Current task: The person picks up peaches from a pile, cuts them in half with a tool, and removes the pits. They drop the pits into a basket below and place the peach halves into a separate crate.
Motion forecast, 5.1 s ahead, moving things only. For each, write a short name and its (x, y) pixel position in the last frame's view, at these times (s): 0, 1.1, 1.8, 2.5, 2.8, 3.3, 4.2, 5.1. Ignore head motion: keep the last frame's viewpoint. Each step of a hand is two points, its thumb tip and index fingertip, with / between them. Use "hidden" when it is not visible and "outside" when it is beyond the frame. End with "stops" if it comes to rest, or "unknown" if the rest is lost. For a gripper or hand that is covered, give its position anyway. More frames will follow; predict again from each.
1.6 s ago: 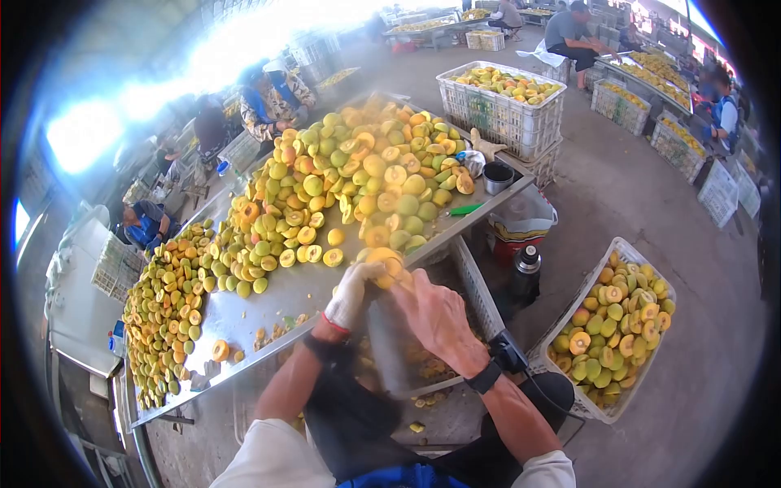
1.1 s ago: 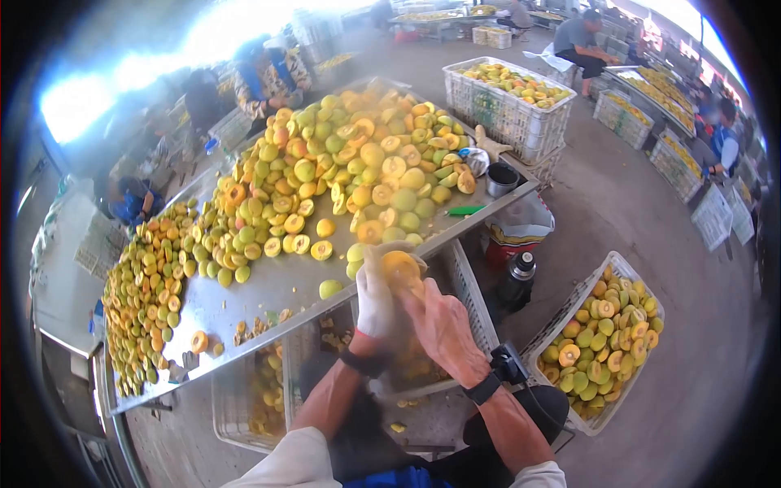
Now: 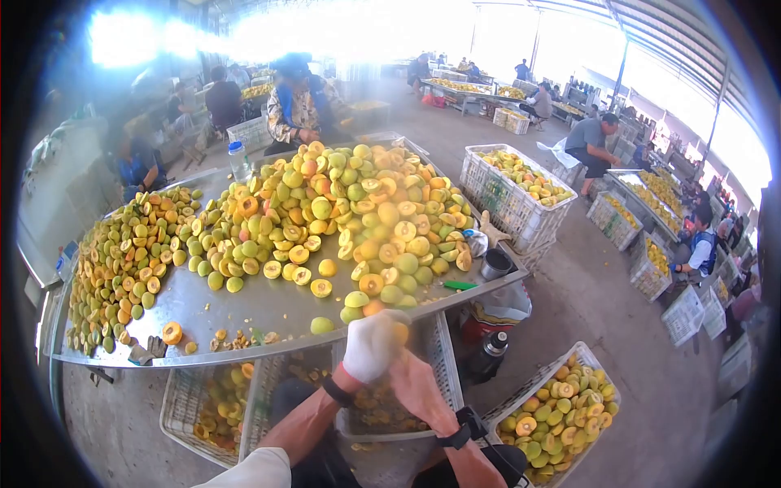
wooden-handled pitting tool: hidden (396, 356) (394, 359) (406, 367) (400, 365) (377, 387) (402, 426) (421, 377)
yellow peach half: (398, 331) (396, 339) (399, 344) (410, 349) (407, 344) (235, 356) hidden hidden
orange peach half: (327, 267) (327, 267) (327, 267) (327, 267) (327, 267) (327, 267) hidden (331, 288)
left hand: (390, 323)/(404, 326) (374, 312)/(405, 329) (390, 312)/(408, 327) (404, 314)/(422, 328) (390, 307)/(421, 333) (222, 334)/(243, 335) (328, 273)/(323, 265) (332, 280)/(333, 274)
right hand: (391, 360)/(393, 358) (392, 367)/(400, 361) (390, 367)/(397, 360) (406, 365)/(412, 397) (399, 367)/(391, 390) (376, 401)/(387, 402) (403, 430)/(411, 420) (417, 384)/(426, 382)

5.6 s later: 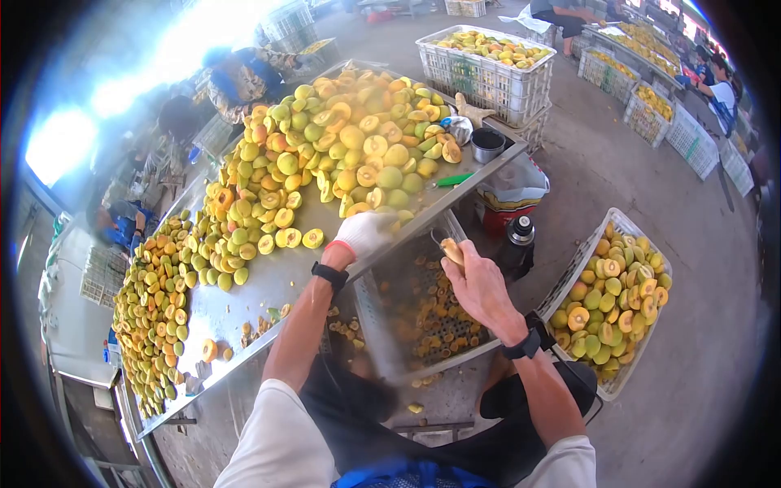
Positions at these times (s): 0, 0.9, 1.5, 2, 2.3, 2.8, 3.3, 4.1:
wooden-handled pitting tool: (450, 250) (422, 243) (407, 248) (406, 257) (402, 257) (417, 236) (434, 237) (394, 262)
orange peach half: (335, 243) (395, 253) (296, 269) hidden hidden hidden hidden hidden
yellow peach half: hidden hidden hidden hidden hidden hidden (346, 186) (372, 255)
left hand: (393, 229)/(398, 221) (370, 249)/(387, 239) (282, 256)/(303, 250) (233, 326)/(233, 329) (280, 247)/(279, 249) (352, 147)/(352, 130) (354, 194)/(346, 179) (347, 235)/(379, 235)
right hand: (453, 261)/(454, 250) (408, 245)/(410, 233) (396, 253)/(404, 236) (397, 266)/(402, 247) (397, 262)/(405, 249) (411, 244)/(416, 229) (431, 247)/(438, 232) (392, 278)/(407, 270)

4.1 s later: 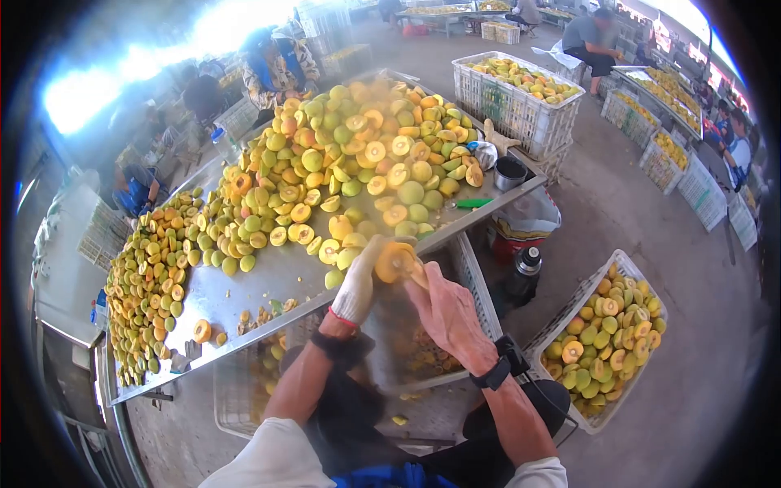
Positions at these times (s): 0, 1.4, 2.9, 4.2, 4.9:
wooden-handled pitting tool: (416, 272) hidden (430, 295) (440, 282) (415, 282)
yellow peach half: (394, 262) (389, 281) hidden hidden hidden
red-blushed peach half: (386, 249) (386, 249) (386, 249) (387, 234) (406, 262)
left hand: (374, 240)/(403, 245) (376, 236)/(412, 274) (242, 331)/(238, 330) (374, 240)/(388, 216) (382, 239)/(408, 243)
right hand: (412, 287)/(427, 281) (397, 299)/(413, 331) (419, 305)/(444, 303) (433, 290)/(452, 294) (411, 291)/(415, 292)

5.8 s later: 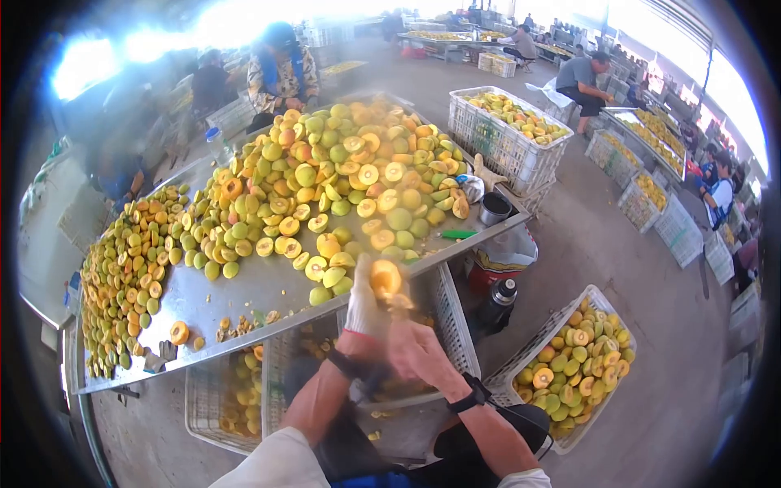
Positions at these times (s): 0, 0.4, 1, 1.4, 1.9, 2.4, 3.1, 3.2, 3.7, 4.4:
wooden-handled pitting tool: (400, 307) (405, 343) (404, 340) (418, 329) (424, 315) (439, 295) (398, 306) (397, 308) (396, 317) (396, 315)
red-blushed peach half: (386, 279) (252, 320) hidden hidden hidden hidden hidden hidden hidden hidden
yellow peach half: (382, 239) (382, 239) (382, 239) (380, 243) (376, 249) (411, 294) (384, 291) (384, 291) (387, 298) (365, 280)
left hand: (365, 255)/(396, 263) (233, 294)/(256, 294) (328, 269)/(327, 264) (384, 244)/(389, 232) (376, 237)/(370, 237) (397, 279)/(407, 282) (351, 260)/(393, 274) (351, 261)/(392, 274) (359, 269)/(396, 282) (343, 249)/(374, 259)
right hand: (393, 326)/(397, 346) (399, 348)/(418, 350) (402, 347)/(419, 348) (417, 338)/(432, 339) (420, 326)/(433, 323) (424, 300)/(428, 294) (395, 315)/(409, 313) (393, 316)/(406, 314) (391, 325)/(395, 319) (399, 322)/(404, 353)

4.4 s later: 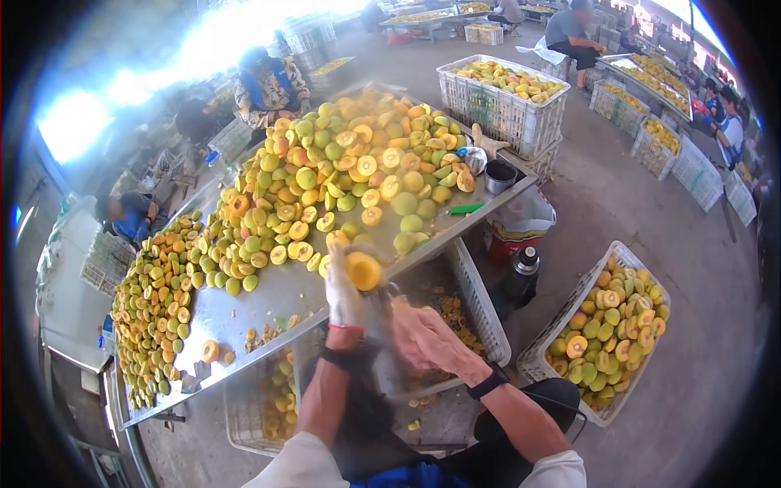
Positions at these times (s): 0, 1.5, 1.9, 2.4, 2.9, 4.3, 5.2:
wooden-handled pitting tool: (397, 301) (447, 280) (423, 296) (418, 292) (410, 296) (398, 308) (399, 307)
yellow-green peach half: hidden (383, 234) (397, 282) (394, 274) (393, 279) (390, 289) (390, 288)
left hand: (335, 243)/(368, 248) (377, 229)/(380, 220) (377, 265)/(403, 256) (373, 274)/(399, 249) (367, 258)/(399, 257) (362, 274)/(391, 268) (361, 272)/(390, 271)
right hand: (399, 308)/(410, 339) (441, 283)/(447, 294) (419, 305)/(435, 307) (414, 299)/(426, 303) (404, 304)/(405, 294) (392, 312)/(387, 316) (392, 319)/(390, 313)

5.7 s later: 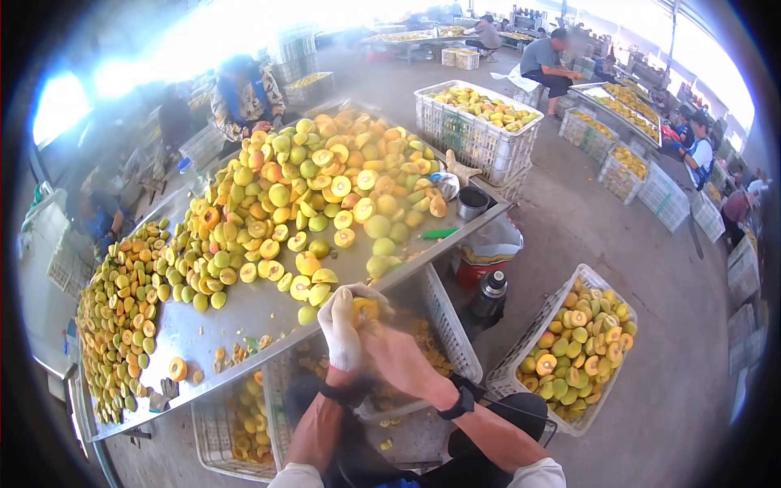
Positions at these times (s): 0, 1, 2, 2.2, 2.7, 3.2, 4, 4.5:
wooden-handled pitting tool: (370, 327) (377, 327) (375, 326) (377, 325) (375, 329) (382, 337) (384, 328) (423, 392)
yellow-green peach half: (365, 312) (371, 311) (372, 309) (373, 310) (372, 314) (381, 324) (344, 297) hidden
left hand: (343, 289)/(374, 296) (344, 289)/(378, 291) (345, 285)/(379, 291) (351, 286)/(381, 292) (352, 287)/(383, 301) (377, 298)/(396, 318) (321, 275)/(346, 279) (227, 383)/(224, 378)
right hand: (365, 334)/(370, 340) (372, 337)/(375, 334) (379, 337)/(374, 330) (371, 336)/(369, 332) (369, 338)/(366, 332) (382, 341)/(405, 369) (381, 351)/(397, 347) (427, 399)/(430, 390)

